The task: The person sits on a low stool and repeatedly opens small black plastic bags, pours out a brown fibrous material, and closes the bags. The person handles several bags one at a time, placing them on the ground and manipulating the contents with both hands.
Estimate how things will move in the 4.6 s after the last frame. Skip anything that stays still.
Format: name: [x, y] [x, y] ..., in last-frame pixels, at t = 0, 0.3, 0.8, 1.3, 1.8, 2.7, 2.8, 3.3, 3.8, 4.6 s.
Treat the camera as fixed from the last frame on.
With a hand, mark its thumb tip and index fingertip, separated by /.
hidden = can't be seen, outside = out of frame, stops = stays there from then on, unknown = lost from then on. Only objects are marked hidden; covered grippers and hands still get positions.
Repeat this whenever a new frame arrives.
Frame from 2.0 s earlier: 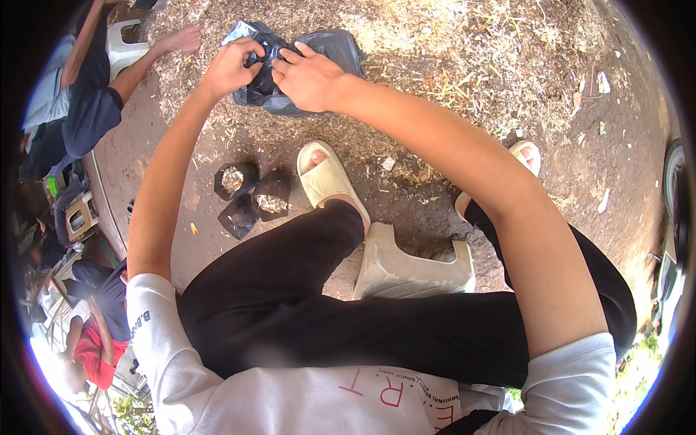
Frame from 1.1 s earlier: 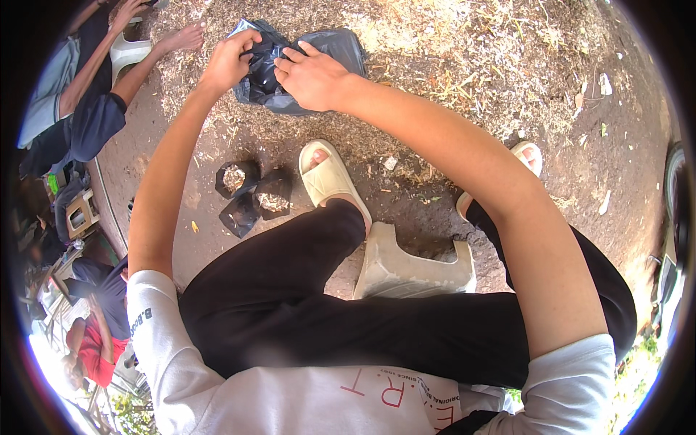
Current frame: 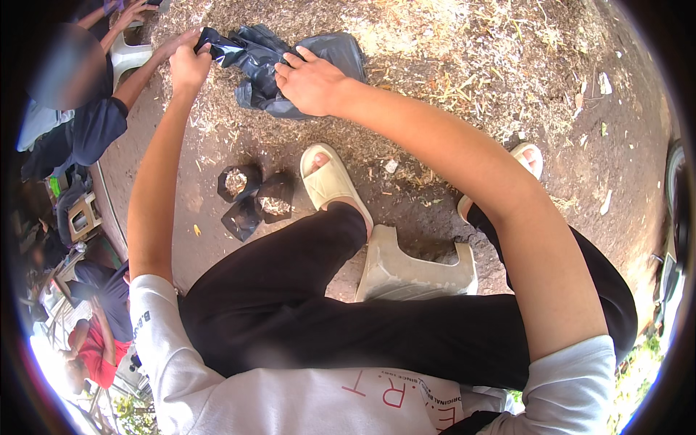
small black plastic bag: [221, 46] [193, 38] outside hidden [526, 228] [489, 143] [477, 163] [471, 153] [473, 142] [487, 109]
left hand: [207, 45]/[204, 36] [175, 46]/[166, 47] outside unknown
right hand: [297, 89]/[282, 74] [292, 92]/[278, 77] outside unknown

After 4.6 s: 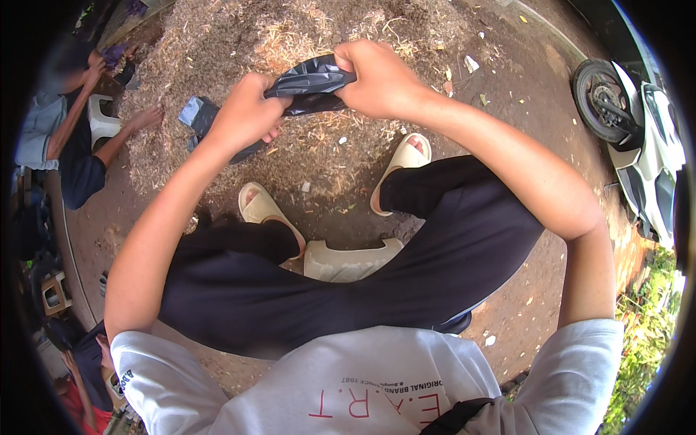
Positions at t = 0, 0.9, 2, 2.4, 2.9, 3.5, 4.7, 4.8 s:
small black plastic bag: [311, 86] [314, 105] [315, 105] [331, 104] [320, 117] [328, 115] [337, 122] [332, 123]
left hand: [289, 97]/[285, 106] [281, 108]/[271, 103] [303, 91]/[297, 108] [323, 101]/[314, 116] [302, 83]/[297, 106] [328, 103]/[319, 93] [313, 103]/[310, 104] [311, 104]/[307, 104]
right hand: [341, 87]/[352, 78] [357, 83]/[344, 66] [317, 107]/[310, 110] [332, 85]/[329, 78] [340, 119]/[339, 113] [326, 110]/[324, 104] [353, 129]/[346, 124] [353, 127]/[345, 123]

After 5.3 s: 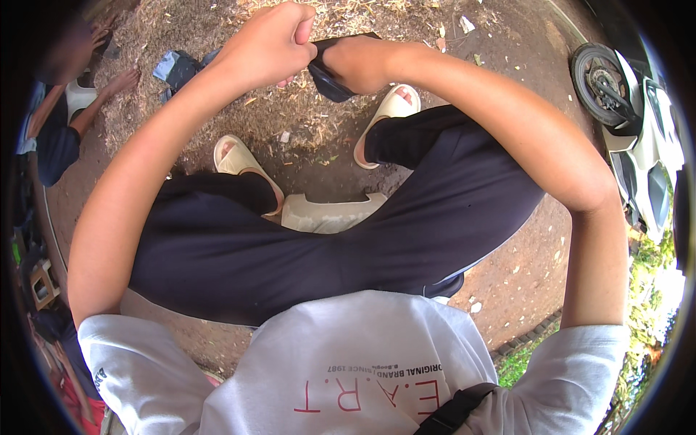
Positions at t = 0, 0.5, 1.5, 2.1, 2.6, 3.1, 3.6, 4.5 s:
small black plastic bag: [329, 74] [334, 24] [334, 59] [349, 54] [335, 67] [327, 73] [330, 51] [334, 55]
left hand: [308, 43]/[295, 43] [302, 6]/[291, 6] [295, 54]/[326, 44] [310, 62]/[325, 62] [299, 67]/[317, 62] [303, 76]/[313, 71] [294, 66]/[292, 69] [326, 69]/[310, 69]
right hand: [343, 78]/[344, 76] [290, 37]/[295, 41] [332, 66]/[319, 56] [334, 56]/[328, 49] [330, 74]/[319, 64] [340, 84]/[335, 82] [342, 67]/[336, 62] [334, 74]/[328, 62]

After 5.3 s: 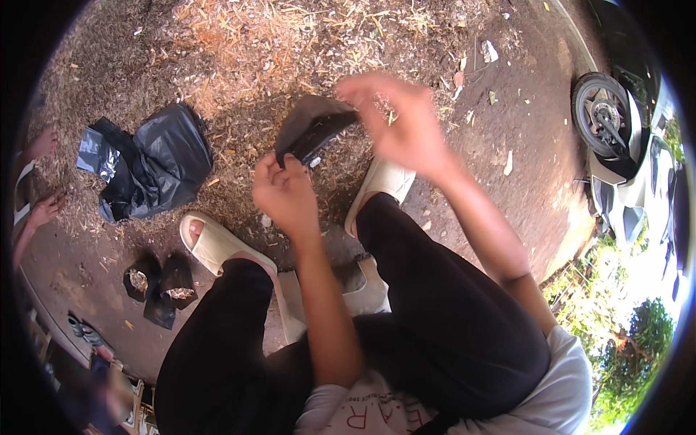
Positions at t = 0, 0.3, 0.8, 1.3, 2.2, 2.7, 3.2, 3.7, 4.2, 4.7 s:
small black plastic bag: [311, 127] [260, 138] [300, 143] [284, 129] [291, 133] [286, 138] [301, 125] [311, 134] [291, 137] [301, 132]
left hand: [288, 156]/[278, 150] [254, 170]/[233, 169] [278, 169]/[244, 160] [269, 158]/[255, 153] [310, 158]/[289, 124] [310, 160]/[291, 121] [298, 164]/[279, 137] [282, 162]/[275, 153] [259, 167]/[250, 164] [289, 165]/[291, 155]
right hand: [361, 105]/[342, 87] [365, 81]/[387, 49] [316, 105]/[300, 63] [333, 67]/[334, 53] [319, 116]/[314, 111] [316, 143]/[302, 126] [317, 136]/[296, 113] [322, 72]/[326, 27] [312, 99]/[302, 65] [344, 62]/[343, 47]

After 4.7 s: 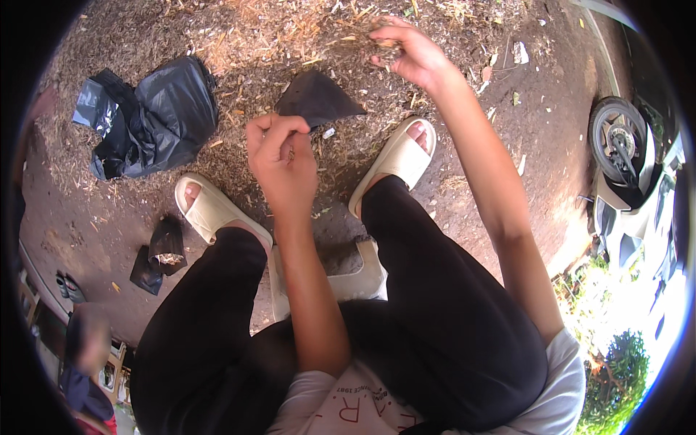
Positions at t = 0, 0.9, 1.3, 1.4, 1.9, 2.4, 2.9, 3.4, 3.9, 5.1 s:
small black plastic bag: [315, 100] [320, 102] [313, 95] [305, 95] [309, 96] [331, 83] [322, 101] [328, 102] [339, 103] [339, 109]
left hand: [298, 133]/[302, 123] [306, 135]/[302, 97] [311, 131]/[304, 94] [313, 132]/[306, 94] [298, 123]/[290, 117] [319, 117]/[314, 116] [302, 118]/[301, 125] [291, 128]/[284, 127] [306, 130]/[312, 125] [315, 136]/[315, 108]
right hand: [370, 34]/[370, 20] [372, 90]/[359, 83] [339, 129]/[318, 111] [335, 117]/[316, 97] [327, 140]/[311, 128] [322, 84]/[325, 67] [337, 104]/[327, 74] [322, 34]/outside [310, 73]/[293, 41] [371, 28]/[355, 26]

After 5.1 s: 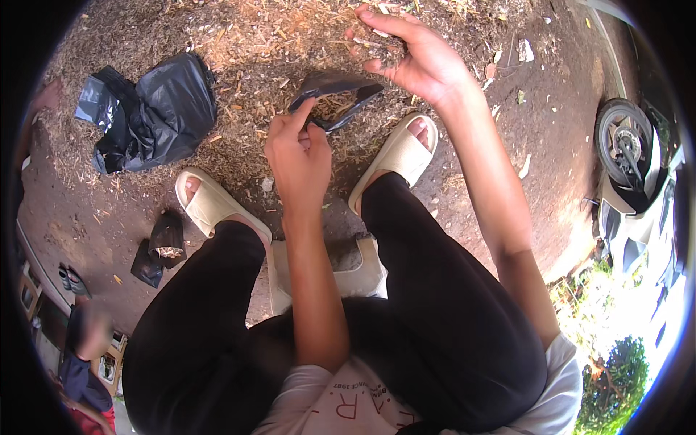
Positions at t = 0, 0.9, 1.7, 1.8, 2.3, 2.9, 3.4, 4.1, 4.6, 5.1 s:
small black plastic bag: [335, 100] [322, 95] [319, 95] [321, 96] [326, 97] [324, 95] [312, 98] [319, 92] [330, 93] [327, 96]
left hand: [311, 127]/[311, 100] [309, 124]/[297, 85] [290, 128]/[282, 95] [291, 127]/[283, 94] [298, 124]/[293, 91] [299, 119]/[279, 96] [301, 117]/[280, 97] [300, 119]/[283, 98] [301, 121]/[280, 100] [317, 126]/[279, 98]
right hand: [364, 18]/[350, 17] [332, 111]/[315, 104] [383, 68]/[375, 47] [382, 57]/[380, 34] [357, 96]/[348, 53] [375, 72]/[372, 61] [342, 97]/[326, 84] [348, 112]/[324, 100] [368, 85]/[344, 47] [380, 52]/[378, 38]

